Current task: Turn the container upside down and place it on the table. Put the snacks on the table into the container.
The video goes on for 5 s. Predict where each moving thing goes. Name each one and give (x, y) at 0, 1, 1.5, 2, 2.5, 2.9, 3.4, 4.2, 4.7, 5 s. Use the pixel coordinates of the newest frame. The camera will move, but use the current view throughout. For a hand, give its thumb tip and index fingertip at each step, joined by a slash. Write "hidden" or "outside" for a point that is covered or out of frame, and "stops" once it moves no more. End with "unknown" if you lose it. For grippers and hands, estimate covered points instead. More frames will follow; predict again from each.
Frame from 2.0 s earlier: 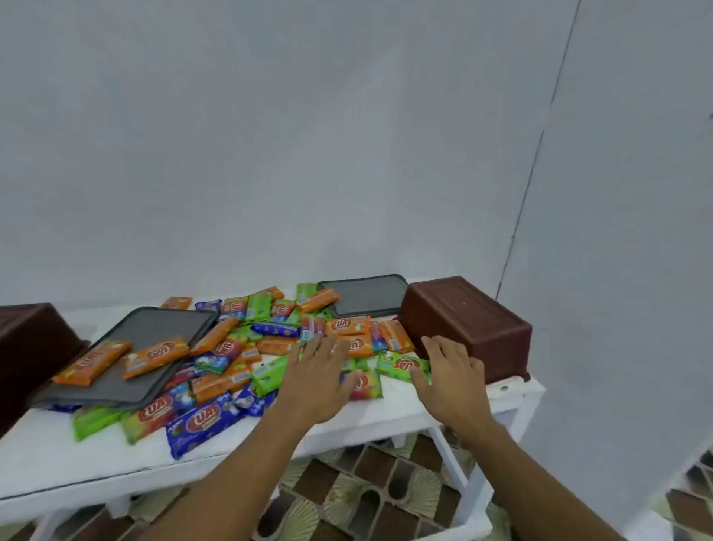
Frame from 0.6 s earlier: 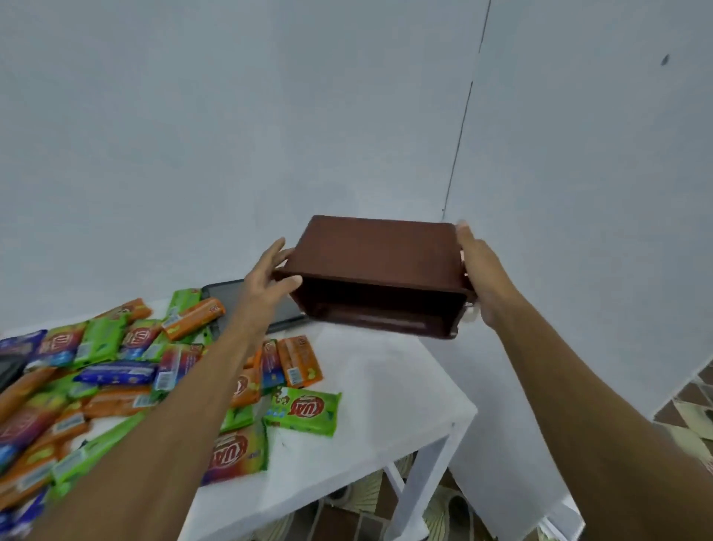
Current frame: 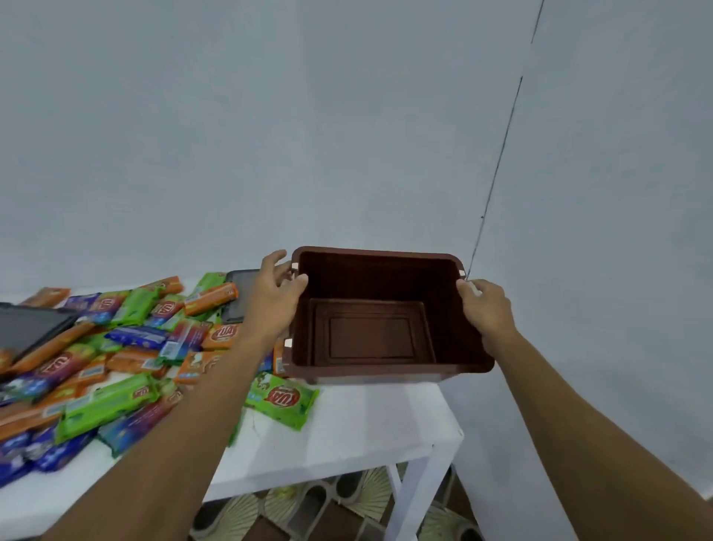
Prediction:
brown plastic container: (384, 315) (355, 346) (355, 353) stops
rainbow snack packet: (206, 430) (206, 430) (206, 430) (143, 423) (149, 311) (320, 316) (328, 354) (316, 360) stops
green snack packet: (281, 398) (281, 398) (281, 398) (219, 398) (249, 313) (380, 337) (380, 350) (378, 357) stops
green snack packet: (108, 405) (108, 405) (108, 405) (108, 405) (108, 405) (108, 405) (108, 405) (108, 405) (125, 396) (103, 379)
orange snack packet: (200, 366) (200, 366) (200, 366) (200, 366) (200, 366) (200, 366) (200, 366) (200, 366) (200, 366) (178, 371)
left hand: (303, 275)/(292, 253) (259, 325)/(260, 320) (179, 468)/(196, 411) (121, 461)/(149, 394) (150, 342)/(155, 294) (323, 305)/(324, 302) (318, 369)/(330, 334) (285, 331)/(291, 314) (118, 421)/(131, 368) (92, 396)/(108, 359)
right hand: (461, 279)/(458, 294) (370, 299)/(369, 284) (227, 379)/(216, 379) (227, 408)/(223, 368) (202, 312)/(238, 294) (373, 335)/(358, 322) (386, 363)/(365, 336) (345, 333)/(339, 319) (186, 375)/(180, 360) (181, 390)/(186, 350)

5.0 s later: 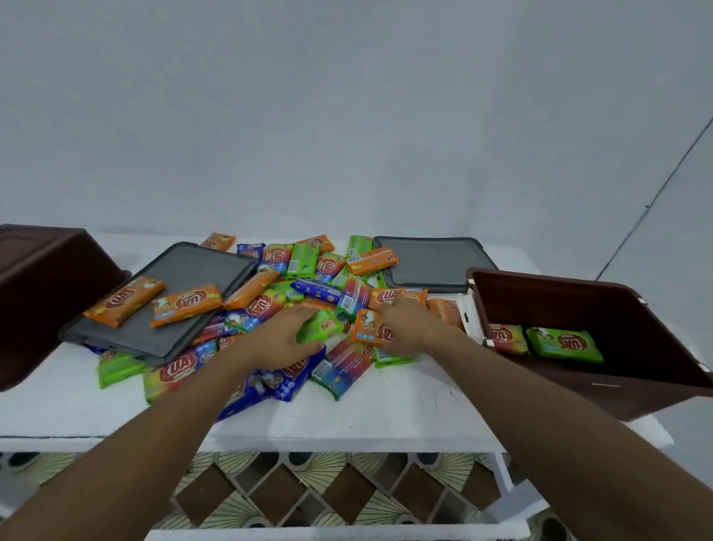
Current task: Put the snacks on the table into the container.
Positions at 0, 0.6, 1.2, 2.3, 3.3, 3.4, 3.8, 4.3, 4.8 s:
green snack packet: (321, 326) (413, 281) (520, 367) stops
orange snack packet: (373, 328) (497, 289) (582, 377) stops
rainbow snack packet: (342, 367) (342, 367) (342, 367) hidden (318, 339) (320, 333) (384, 290) (530, 294) (512, 334)
green snack packet: (392, 356) (392, 356) (392, 356) (392, 356) (376, 311) (388, 322) (483, 277) (583, 327) (571, 338)
left hand: (324, 340)/(323, 308) (426, 273)/(431, 270) (529, 365)/(532, 357) (484, 297)/(470, 285) (314, 334)/(315, 333) (320, 326)/(319, 323) (407, 298)/(394, 274) (545, 295)/(539, 275) (515, 328)/(516, 308)
right hand: (382, 346)/(377, 309) (486, 280)/(482, 276) (598, 368)/(580, 370) (530, 299)/(520, 297) (380, 338)/(379, 302) (394, 315)/(394, 302) (483, 275)/(483, 275) (584, 342)/(583, 311) (571, 339)/(560, 310)

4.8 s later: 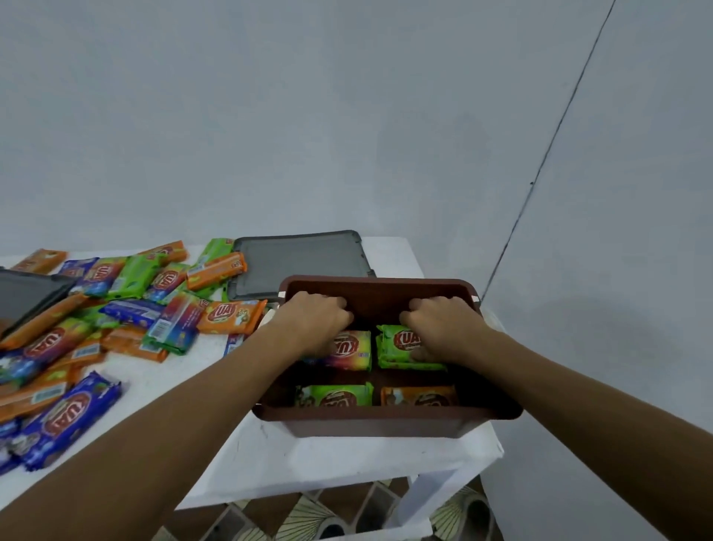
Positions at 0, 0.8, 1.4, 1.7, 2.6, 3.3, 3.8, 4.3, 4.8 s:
blue snack packet: (69, 418) (69, 418) (69, 418) (90, 403) (111, 389) (232, 299) (353, 393) (339, 397) (330, 392)
rainbow snack packet: (234, 344) (234, 344) (234, 344) (234, 344) (196, 383) (344, 312) (416, 388) (420, 394) (418, 388)
left hand: (341, 341)/(350, 316) (312, 327)/(316, 306) (74, 439)/(89, 374) (80, 431)/(99, 367) (104, 414)/(117, 341) (245, 295)/(259, 255) (348, 385)/(363, 377) (347, 384)/(351, 375) (272, 315)/(278, 291)
right hand: (405, 348)/(401, 314) (361, 324)/(366, 317) (171, 371)/(187, 348) (169, 396)/(198, 361) (175, 380)/(187, 356) (323, 290)/(320, 287) (420, 372)/(399, 370) (411, 370)/(393, 371) (338, 310)/(327, 305)

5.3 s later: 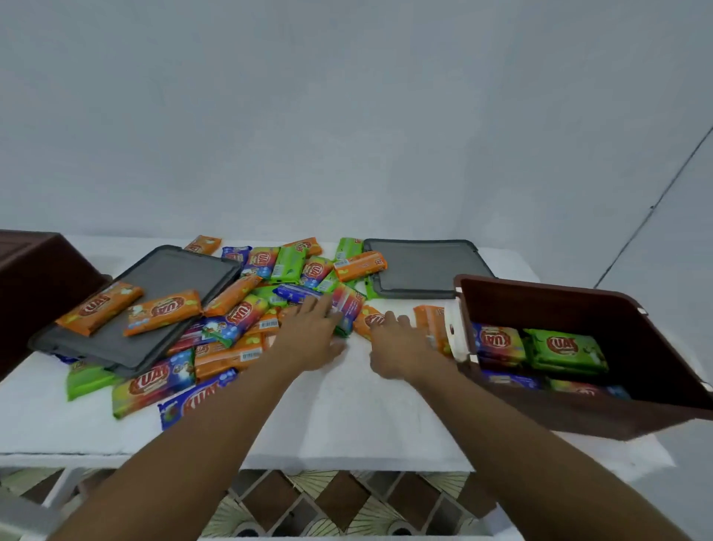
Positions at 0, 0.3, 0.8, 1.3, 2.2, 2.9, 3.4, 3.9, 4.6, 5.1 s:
rainbow snack packet: (345, 307) (343, 312) (319, 332) (326, 322) (502, 341) stops
orange snack packet: (370, 322) (366, 333) (360, 338) (385, 328) (554, 340) stops
blue snack packet: (198, 399) (198, 399) (198, 399) (198, 399) (198, 399) (198, 399) (198, 399) (198, 399) (284, 374) (298, 346)
orange snack packet: (304, 320) (304, 320) (304, 320) (304, 320) (304, 320) (304, 320) (304, 320) (304, 320) (337, 328) (346, 324)
left hand: (346, 341)/(342, 309) (345, 336)/(337, 304) (306, 318)/(310, 311) (335, 311)/(331, 300) (505, 342)/(510, 317) (502, 352)/(499, 321) (442, 309)/(441, 292) (262, 390)/(254, 364) (296, 392)/(287, 356) (311, 363)/(298, 318)
right hand: (376, 353)/(378, 331) (363, 355)/(377, 335) (359, 364)/(377, 332) (358, 342)/(385, 316) (567, 351)/(549, 319) (570, 361)/(566, 328) (505, 303)/(498, 301) (328, 347)/(322, 324) (355, 340)/(351, 323) (354, 328)/(357, 315)

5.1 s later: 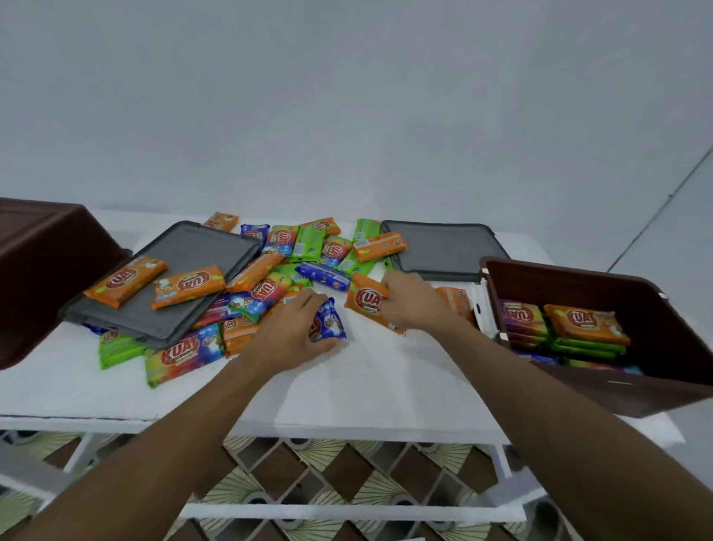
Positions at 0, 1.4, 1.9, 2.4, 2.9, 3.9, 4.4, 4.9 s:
blue snack packet: (325, 321) (537, 357) (536, 361) (499, 364) stops
orange snack packet: (373, 301) (599, 370) (598, 372) (573, 374) stops
blue snack packet: (323, 276) (323, 276) (323, 276) (323, 276) (323, 276) (342, 255) (324, 260) (429, 237)
orange snack packet: (455, 303) (455, 303) (455, 303) (455, 303) (455, 303) (417, 315) (391, 262) (540, 271)
left hand: (341, 338)/(326, 294) (554, 351)/(550, 344) (546, 355)/(544, 353) (523, 343)/(510, 332) (428, 278)/(426, 262) (339, 252)/(344, 235) (333, 245)/(341, 237) (459, 249)/(440, 213)
right hand: (383, 305)/(385, 293) (620, 351)/(591, 351) (617, 355)/(589, 355) (574, 348)/(551, 332) (517, 296)/(500, 287) (415, 325)/(398, 293) (396, 261)/(398, 246) (539, 271)/(524, 263)

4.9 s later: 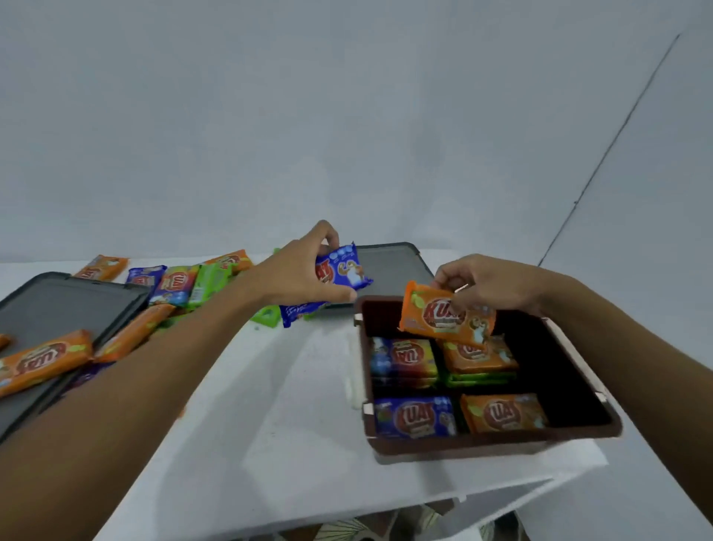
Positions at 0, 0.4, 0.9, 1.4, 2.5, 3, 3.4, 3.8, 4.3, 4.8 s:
blue snack packet: (329, 281) (418, 347) (413, 352) (411, 349) hidden hidden (408, 349) stops
orange snack packet: (447, 315) (483, 338) (475, 347) (474, 347) hidden hidden (466, 349) stops
orange snack packet: (131, 332) (131, 332) (131, 332) (131, 332) (154, 311) (150, 300) (207, 311) (368, 329) (432, 413) (427, 411)
orange snack packet: (296, 281) (296, 281) (296, 281) (296, 281) (281, 286) (260, 292) (308, 286) (485, 344) (508, 408) (520, 407)
left hand: (360, 294)/(338, 252) (438, 375)/(431, 327) (424, 372)/(431, 325) (421, 371)/(420, 328) (182, 335)/(162, 307) (131, 284)/(140, 279) (228, 292)/(213, 275) (389, 312)/(386, 292) (444, 402)/(443, 392) (432, 379)/(430, 367)
right hand: (450, 309)/(434, 300) (500, 335)/(468, 315) (489, 366)/(470, 330) (490, 369)/(472, 329) (300, 299)/(275, 267) (252, 288)/(252, 286) (289, 290)/(287, 276) (462, 337)/(454, 332) (514, 406)/(488, 391) (497, 363)/(487, 369)

